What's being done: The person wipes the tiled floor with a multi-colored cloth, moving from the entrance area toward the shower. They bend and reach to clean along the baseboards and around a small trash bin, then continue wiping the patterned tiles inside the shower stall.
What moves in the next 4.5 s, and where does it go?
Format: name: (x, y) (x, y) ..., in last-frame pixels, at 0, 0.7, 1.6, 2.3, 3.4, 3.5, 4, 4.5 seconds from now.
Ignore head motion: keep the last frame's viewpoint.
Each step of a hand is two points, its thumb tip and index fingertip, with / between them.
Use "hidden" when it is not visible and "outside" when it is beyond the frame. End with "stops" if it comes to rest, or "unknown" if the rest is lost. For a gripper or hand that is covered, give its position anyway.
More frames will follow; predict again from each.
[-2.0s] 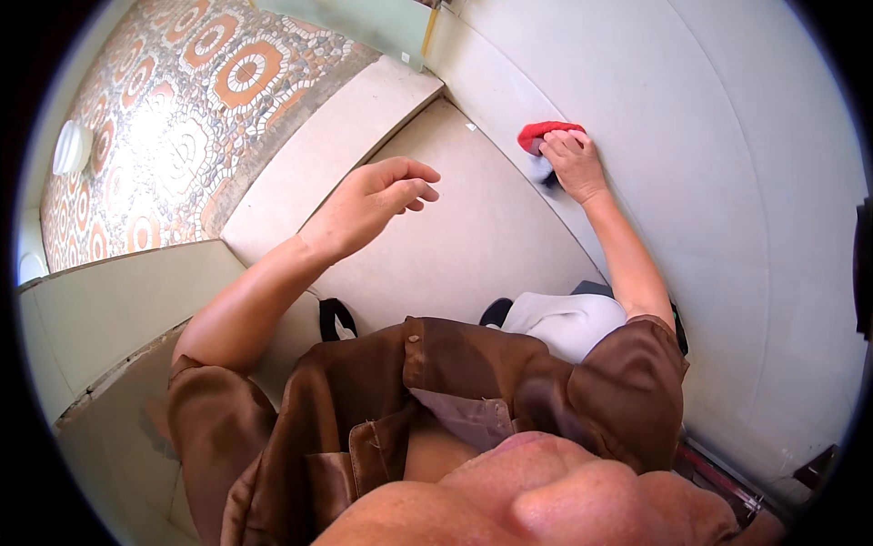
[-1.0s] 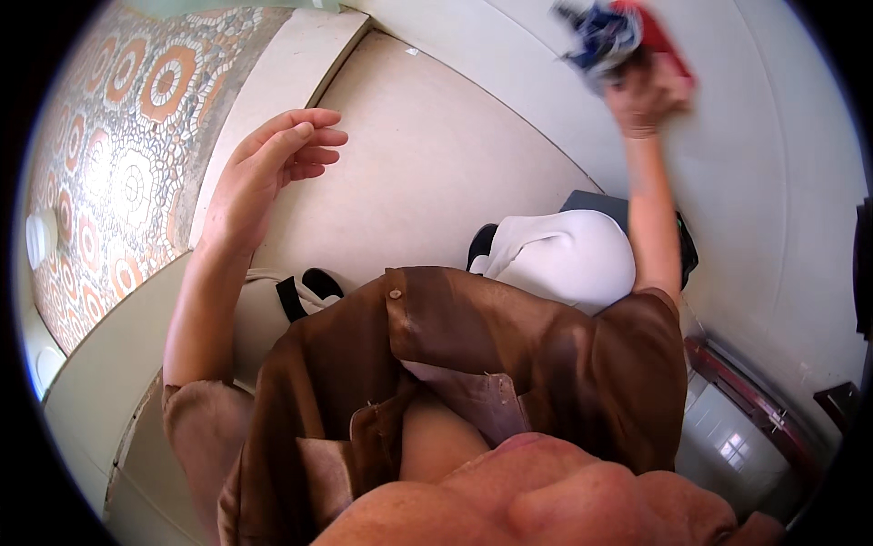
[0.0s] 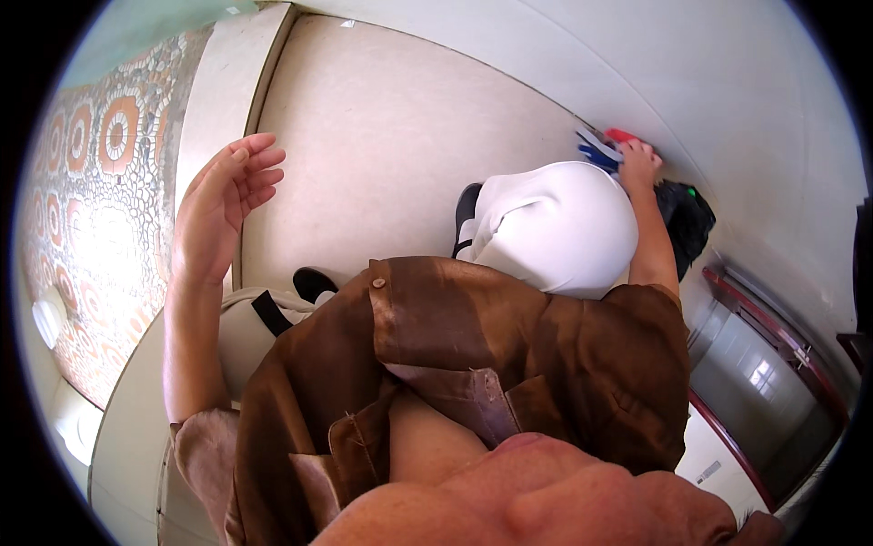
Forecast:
red, gray and blue cloth: (610, 147) (507, 76) (685, 174) (690, 173) (364, 54) (351, 47) hidden outside
left hand: (238, 148)/(268, 140) (228, 139)/(254, 132) (266, 172)/(289, 171) (271, 166)/(290, 170) (315, 17)/(359, 18) (303, 12)/(344, 9) unknown
right hand: (626, 162)/(622, 147) (527, 75)/(512, 67) (704, 181)/(701, 178) (702, 175)/(700, 163) (405, 147)/(367, 73) (408, 156)/(365, 85) (441, 191)/(397, 157) (428, 213)/(387, 183)

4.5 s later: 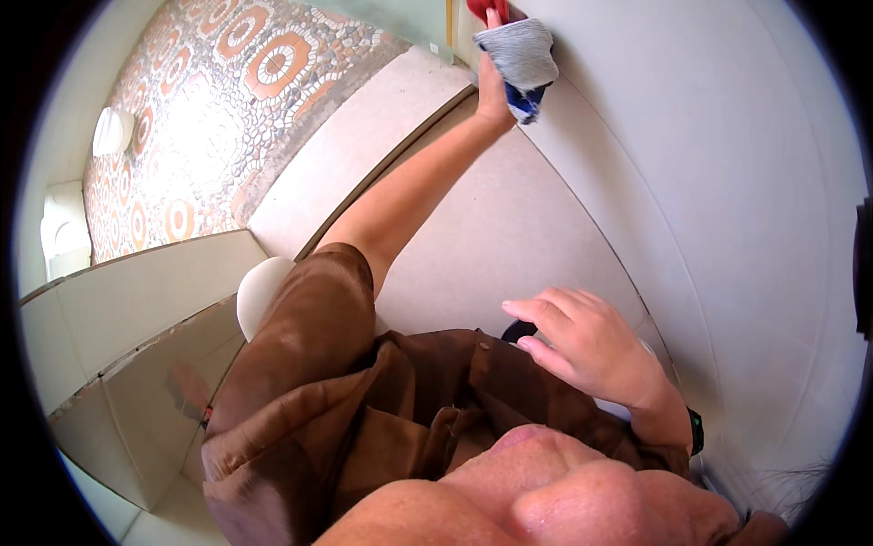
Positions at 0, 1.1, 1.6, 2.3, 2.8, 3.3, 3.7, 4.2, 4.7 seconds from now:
red, gray and blue cloth: (518, 57) (596, 175) (576, 147) (577, 156) (573, 205) (534, 171) (476, 163) (403, 133) (412, 153)
left hand: (514, 27)/(526, 16) (570, 131)/(589, 129) (552, 101)/(573, 100) (577, 157)/(585, 168) (580, 207)/(581, 204) (542, 156)/(554, 154) (494, 132)/(510, 125) (366, 96)/(398, 83) (382, 103)/(411, 104)
right hand: (531, 342)/(521, 308) (536, 327)/(526, 291) (546, 337)/(539, 302) (550, 340)/(543, 303) (544, 350)/(534, 311) (667, 242)/(657, 200) (573, 197)/(568, 164) (449, 162)/(459, 114) (460, 171)/(461, 128)

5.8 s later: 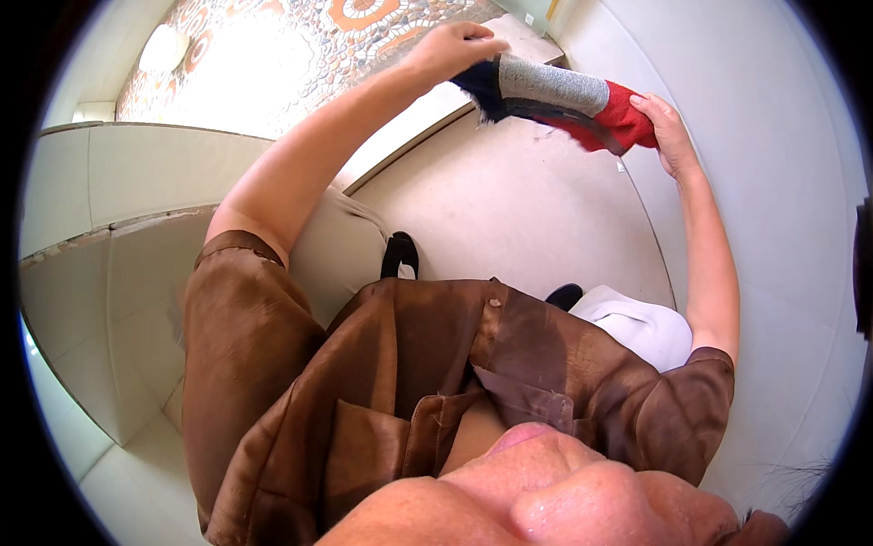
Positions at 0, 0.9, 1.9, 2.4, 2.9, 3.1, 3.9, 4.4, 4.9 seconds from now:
red, gray and blue cloth: (557, 100) (540, 111) (656, 242) (629, 167) (668, 309) (653, 217) (695, 258) (702, 266) (784, 279)
left hand: (505, 57)/(487, 38) (553, 79)/(561, 102) (512, 107)/(508, 111) (524, 113)/(515, 114) (519, 96)/(520, 106) (520, 102)/(520, 109) (503, 103)/(507, 110) (517, 108)/(517, 114) (524, 106)/(524, 113)
right hand: (632, 99)/(633, 112) (533, 147)/(545, 94) (656, 250)/(654, 243) (642, 190)/(639, 182) (687, 304)/(686, 308) (677, 224)/(680, 230) (723, 277)/(722, 279) (743, 290)/(743, 286) (792, 242)/(806, 249)

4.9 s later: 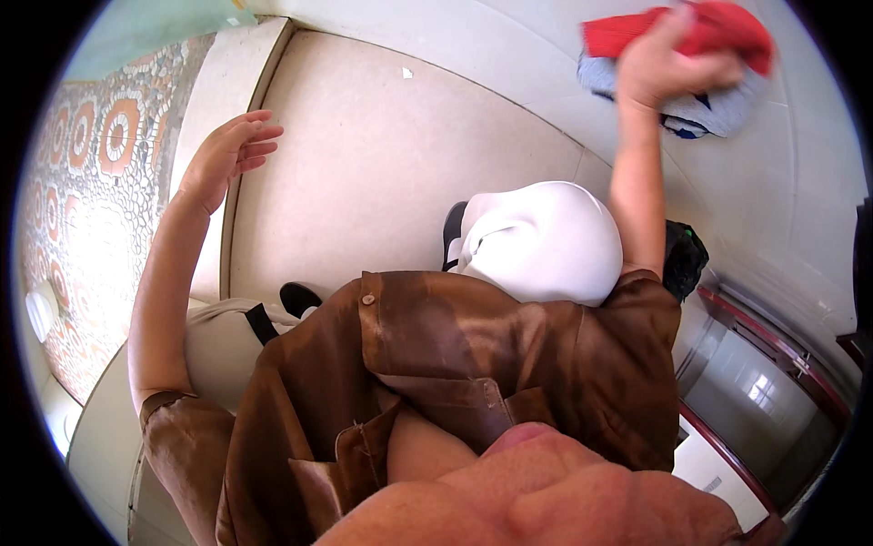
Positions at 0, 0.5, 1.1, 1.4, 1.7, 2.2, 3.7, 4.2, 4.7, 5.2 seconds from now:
red, gray and blue cloth: (682, 61) (626, 15) outside (494, 11) outside outside (639, 157) (673, 164) (732, 168) (744, 177)
left hand: (253, 119)/(268, 115) (248, 126)/(259, 120) (256, 124)/(266, 115) (266, 117)/(277, 105) (254, 124)/(264, 108) (255, 127)/(264, 108) (250, 159)/(254, 147) (275, 132)/(281, 116) (284, 136)/(292, 122) (283, 136)/(292, 121)
right hand: (665, 11)/(691, 11) outside outside (448, 18)/(430, 0) outside outside (676, 167)/(679, 164) (721, 174)/(728, 182) (780, 186)/(790, 200) (785, 184)/(789, 186)

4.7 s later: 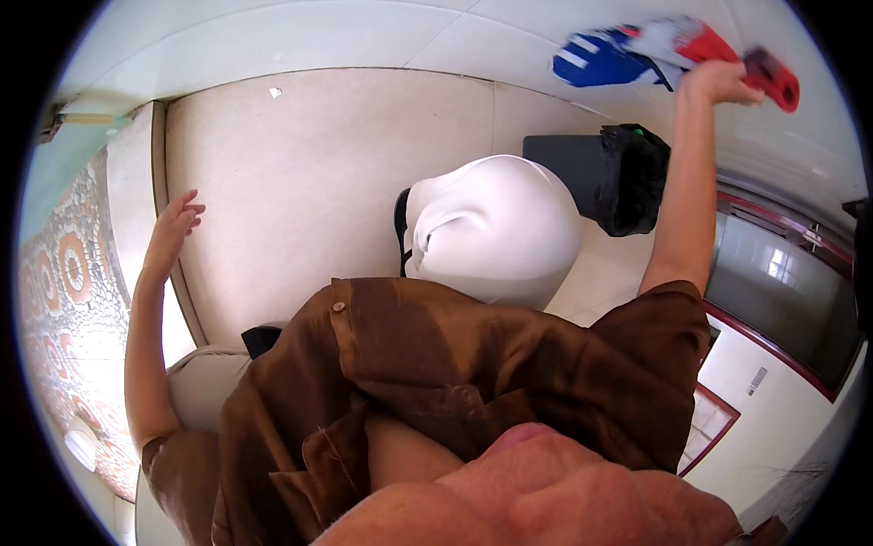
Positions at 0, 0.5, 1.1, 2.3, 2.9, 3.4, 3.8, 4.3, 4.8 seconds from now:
red, gray and blue cloth: (671, 55) (690, 61) (685, 63) (720, 33) (780, 68) (584, 50) (388, 89) (401, 106) (484, 97)
left hand: (190, 212)/(196, 191) (187, 214)/(193, 192) (187, 214)/(193, 192) (184, 210)/(189, 189) (178, 199)/(180, 178) (171, 200)/(170, 172) (175, 260)/(174, 238) (169, 217)/(176, 182) (160, 225)/(163, 199)
right hand: (737, 62)/(755, 77) (743, 59)/(749, 61) (745, 51)/(752, 51) unknown

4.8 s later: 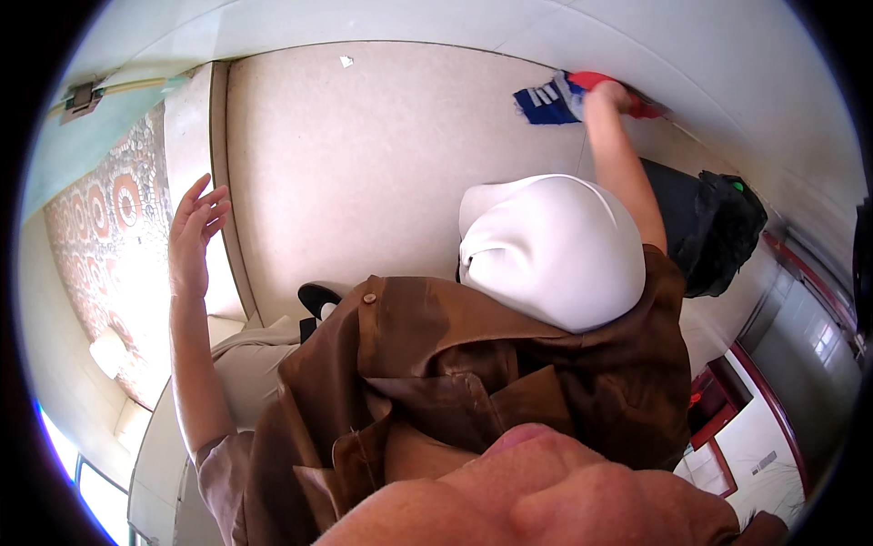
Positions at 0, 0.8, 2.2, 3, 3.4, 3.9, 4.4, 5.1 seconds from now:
red, gray and blue cloth: (573, 96) (481, 80) (419, 65) (282, 69) (136, 32) outside outside (283, 13)
left hand: (203, 205)/(210, 176) (220, 175)/(224, 147) (393, 110)/(407, 90) (255, 62)/(250, 48) unknown
right hand: (616, 92)/(613, 90) (511, 56)/(507, 51) (451, 44)/(415, 14) (343, 284)/(288, 274) (397, 238)/(347, 222) (372, 267)/(319, 253) (363, 275)/(318, 261) (366, 275)/(317, 262)

